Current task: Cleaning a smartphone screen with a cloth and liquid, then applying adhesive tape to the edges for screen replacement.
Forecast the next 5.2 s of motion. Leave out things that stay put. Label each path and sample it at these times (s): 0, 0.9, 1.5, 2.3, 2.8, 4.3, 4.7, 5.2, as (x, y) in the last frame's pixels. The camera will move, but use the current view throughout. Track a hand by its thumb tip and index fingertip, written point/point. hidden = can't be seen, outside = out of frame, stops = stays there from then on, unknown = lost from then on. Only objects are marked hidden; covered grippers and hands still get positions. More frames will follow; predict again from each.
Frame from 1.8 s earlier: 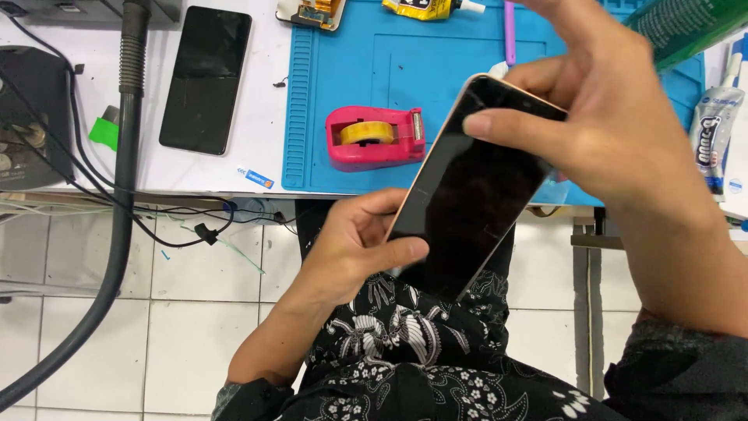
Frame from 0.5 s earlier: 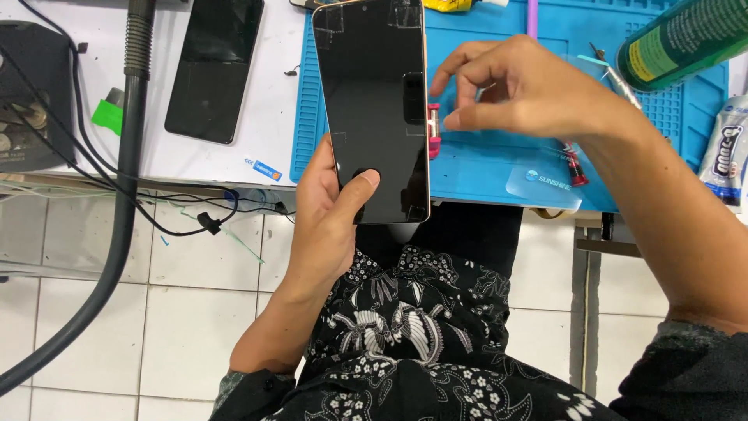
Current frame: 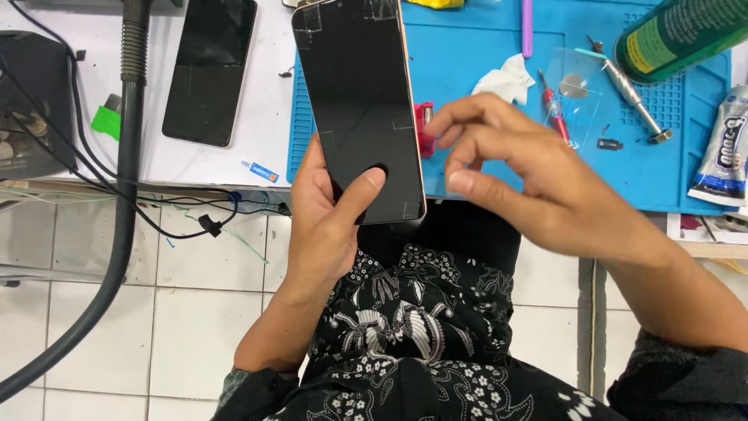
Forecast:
peach-edged smartphone with taped screen: (360, 111) (405, 138) (424, 140) (455, 173) (446, 177) (449, 177) (445, 180) (440, 163)
left hand: (378, 171)/(355, 116) (399, 206)/(417, 165) (435, 209)/(411, 137) (441, 205)/(446, 144) (388, 188)/(425, 153) (390, 197)/(429, 166) (385, 199)/(429, 168) (377, 180)/(421, 157)
right hand: (454, 177)/(453, 188) (438, 266)/(444, 245) (531, 161)/(453, 130) (515, 169)/(459, 157) (491, 266)/(455, 203) (501, 243)/(488, 170) (466, 297)/(450, 220) (427, 300)/(426, 223)

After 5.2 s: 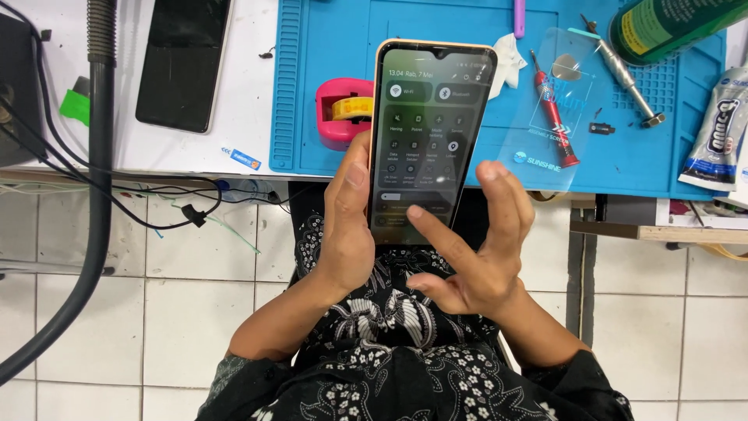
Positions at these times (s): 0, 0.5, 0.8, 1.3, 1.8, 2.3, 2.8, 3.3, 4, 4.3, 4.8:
peach-edged smartphone with taped screen: (427, 145) (425, 148) (424, 148) (425, 149) (427, 150) (426, 145) (423, 130) (419, 127) (428, 131) (428, 132) (436, 148)
left hand: (359, 163)/(408, 139) (356, 167)/(406, 139) (355, 164)/(403, 132) (356, 167)/(400, 133) (354, 165)/(408, 135) (352, 155)/(405, 135) (352, 147)/(397, 113) (348, 145)/(388, 107) (355, 147)/(403, 113) (354, 146)/(404, 113) (360, 163)/(409, 122)
right hand: (415, 288)/(414, 209) (417, 277)/(417, 200) (433, 271)/(434, 197) (404, 282)/(403, 203) (446, 317)/(418, 254) (452, 304)/(412, 239) (476, 293)/(446, 223) (442, 325)/(430, 236) (427, 296)/(422, 212) (439, 305)/(439, 212) (511, 242)/(506, 168)

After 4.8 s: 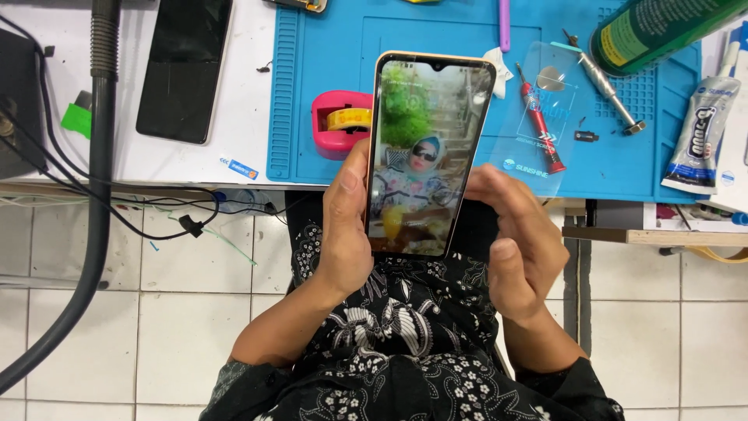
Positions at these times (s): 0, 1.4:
peach-edged smartphone with taped screen: (424, 157) (486, 114)
left hand: (352, 171)/(399, 133) (364, 158)/(337, 70)
right hand: (496, 245)/(491, 175) (460, 177)/(539, 96)

